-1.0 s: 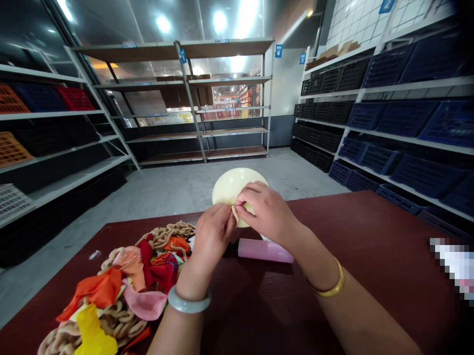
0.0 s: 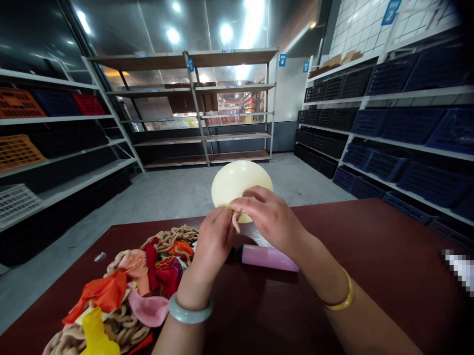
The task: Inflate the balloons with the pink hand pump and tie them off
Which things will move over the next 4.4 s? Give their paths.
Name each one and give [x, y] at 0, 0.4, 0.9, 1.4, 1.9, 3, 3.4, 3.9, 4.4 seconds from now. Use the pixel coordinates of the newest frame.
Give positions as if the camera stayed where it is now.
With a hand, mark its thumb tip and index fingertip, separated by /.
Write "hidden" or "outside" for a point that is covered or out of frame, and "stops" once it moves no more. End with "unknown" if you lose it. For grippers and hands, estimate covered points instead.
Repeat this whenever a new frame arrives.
pale yellow inflated balloon: [241, 183] [245, 192] [245, 191] [246, 190] [248, 190] [241, 190] [247, 191] [251, 187] [239, 187]
short beige string: [236, 219] [239, 222] [237, 221] [237, 221] [240, 224] [241, 217] [243, 226] [243, 217] [238, 210]
right hand: [249, 207]/[233, 208] [246, 210]/[244, 214] [244, 212]/[243, 219] [243, 213]/[243, 219] [244, 215]/[246, 221] [248, 209]/[241, 210] [245, 212]/[244, 215] [246, 208]/[239, 212] [247, 205]/[242, 210]

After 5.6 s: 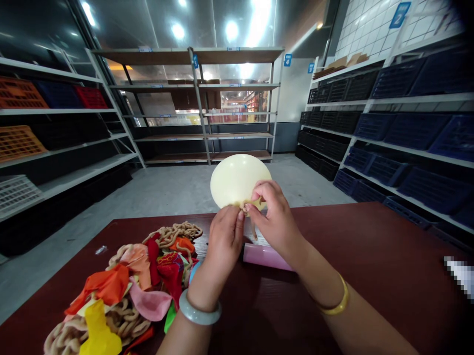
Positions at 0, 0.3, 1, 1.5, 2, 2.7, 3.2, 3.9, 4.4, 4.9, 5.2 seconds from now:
pale yellow inflated balloon: [240, 182] [238, 180] [238, 183] [240, 182] [242, 182] [254, 185] [227, 169] [224, 173] [231, 167] [229, 173] [262, 185]
short beige string: [245, 209] [239, 209] [239, 207] [245, 210] [244, 211] [236, 212] [223, 209] [225, 214] [229, 216] [231, 215] [250, 209]
left hand: [243, 215]/[245, 224] [239, 212]/[242, 220] [235, 210]/[238, 221] [240, 212]/[242, 223] [243, 213]/[243, 222] [238, 211]/[241, 222] [221, 203]/[225, 212] [211, 204]/[218, 217] [214, 204]/[228, 210] [221, 204]/[224, 218] [245, 197]/[245, 204]
right hand: [252, 203]/[251, 205] [246, 208]/[242, 211] [243, 209]/[239, 206] [252, 204]/[246, 210] [256, 205]/[248, 210] [244, 210]/[237, 217] [234, 215]/[234, 212] [239, 214]/[239, 220] [238, 214]/[241, 223] [239, 216]/[242, 223] [253, 209]/[264, 220]

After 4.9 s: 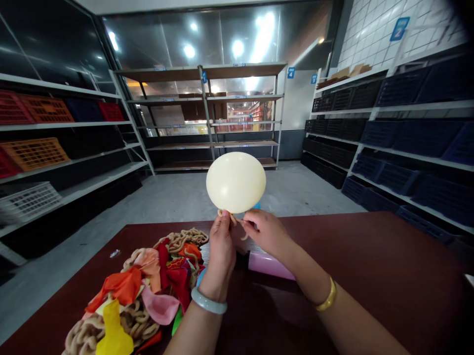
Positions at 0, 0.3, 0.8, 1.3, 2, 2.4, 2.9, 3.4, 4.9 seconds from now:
pale yellow inflated balloon: [236, 182] [267, 194] [261, 198] hidden hidden hidden hidden hidden hidden
pink hand pump: [268, 264] [268, 264] [268, 264] [268, 264] [268, 264] [268, 264] [259, 256] [264, 255] [265, 254]
light blue balloon: [201, 276] [201, 276] [205, 280] [210, 283] [221, 239] [232, 239] [207, 217] [207, 222] [219, 220]
short beige string: [237, 222] [255, 216] hidden hidden hidden hidden hidden hidden hidden
left hand: [228, 211]/[231, 226] [250, 205]/[251, 212] [255, 200]/[255, 207] [188, 226]/[193, 227] [204, 246]/[221, 258] [227, 236]/[228, 234] [210, 217]/[209, 214] [209, 220]/[210, 218] [225, 220]/[231, 216]
right hand: [245, 223]/[247, 231] [258, 217]/[268, 228] [277, 209]/[281, 220] [226, 268]/[225, 266] [226, 240]/[226, 239] [238, 250]/[241, 238] [262, 269]/[264, 254] [264, 267]/[264, 254] [264, 261]/[263, 250]

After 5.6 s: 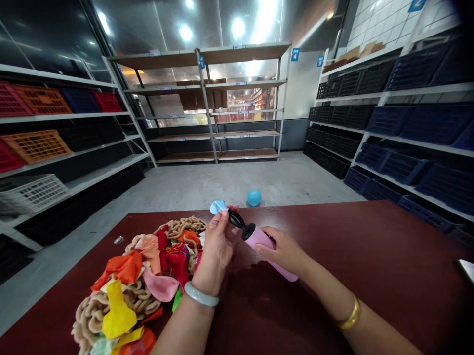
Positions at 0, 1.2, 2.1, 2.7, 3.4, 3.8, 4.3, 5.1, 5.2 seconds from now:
pink hand pump: [262, 243] [262, 239] [239, 237] [255, 232] [250, 230] [250, 230] [262, 231] [248, 234] [253, 232]
light blue balloon: [218, 207] [219, 207] [176, 208] [155, 204] [185, 203] [182, 202] [150, 209] [183, 204] [175, 200]
left hand: [228, 210]/[231, 208] [229, 211]/[231, 209] [182, 206]/[187, 206] [176, 205]/[179, 203] [207, 207]/[210, 207] [199, 207]/[207, 207] [174, 206]/[177, 209] [204, 204]/[207, 208] [198, 202]/[201, 205]
right hand: [258, 246]/[256, 239] [259, 246]/[257, 236] [259, 251]/[248, 231] [277, 235]/[267, 221] [269, 237]/[260, 222] [270, 235]/[261, 220] [284, 233]/[271, 221] [269, 242]/[258, 223] [274, 240]/[262, 222]

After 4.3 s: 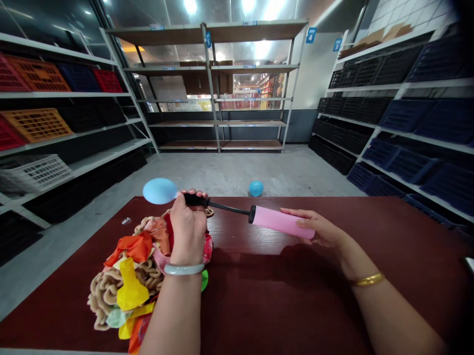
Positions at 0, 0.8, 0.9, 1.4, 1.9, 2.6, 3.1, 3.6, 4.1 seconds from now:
pink hand pump: [273, 219] [259, 221] [263, 220] [289, 196] [287, 195] [297, 197] [296, 200] [276, 204] [289, 202]
light blue balloon: [160, 191] [193, 188] [185, 184] [177, 166] [214, 168] [205, 173] [173, 179] [200, 178] [168, 182]
left hand: [183, 190]/[187, 193] [214, 189]/[217, 193] [207, 187]/[211, 190] [203, 166]/[209, 169] [238, 174]/[242, 175] [233, 177]/[238, 180] [208, 181]/[212, 183] [230, 185]/[232, 188] [205, 183]/[208, 186]
right hand: [294, 222]/[280, 210] [279, 230]/[267, 212] [284, 229]/[270, 211] [312, 196]/[310, 199] [313, 196]/[311, 196] [328, 194]/[324, 195] [329, 194]/[323, 195] [306, 201]/[303, 204] [317, 197]/[312, 198]

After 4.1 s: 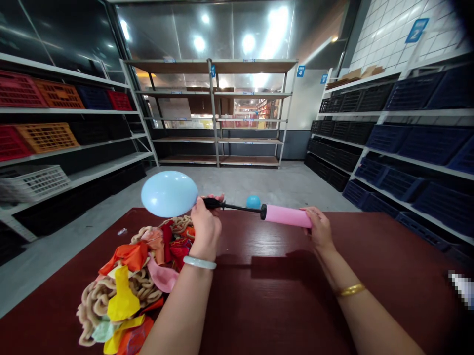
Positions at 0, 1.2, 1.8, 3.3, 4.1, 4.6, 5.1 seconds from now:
pink hand pump: [279, 214] [292, 214] [279, 217] [290, 216] [291, 214] [281, 216] [288, 216]
light blue balloon: [170, 193] [177, 187] [197, 187] [182, 182] [181, 184] [201, 186] [182, 186]
left hand: [203, 195]/[206, 198] [210, 194]/[212, 197] [226, 199]/[228, 201] [211, 196]/[214, 199] [213, 195]/[215, 197] [233, 200]/[236, 204] [218, 196]/[220, 199]
right hand: [306, 210]/[301, 212] [320, 208]/[313, 211] [306, 211]/[301, 215] [321, 214]/[314, 215] [324, 210]/[317, 211] [313, 212]/[306, 216] [318, 211]/[310, 212]

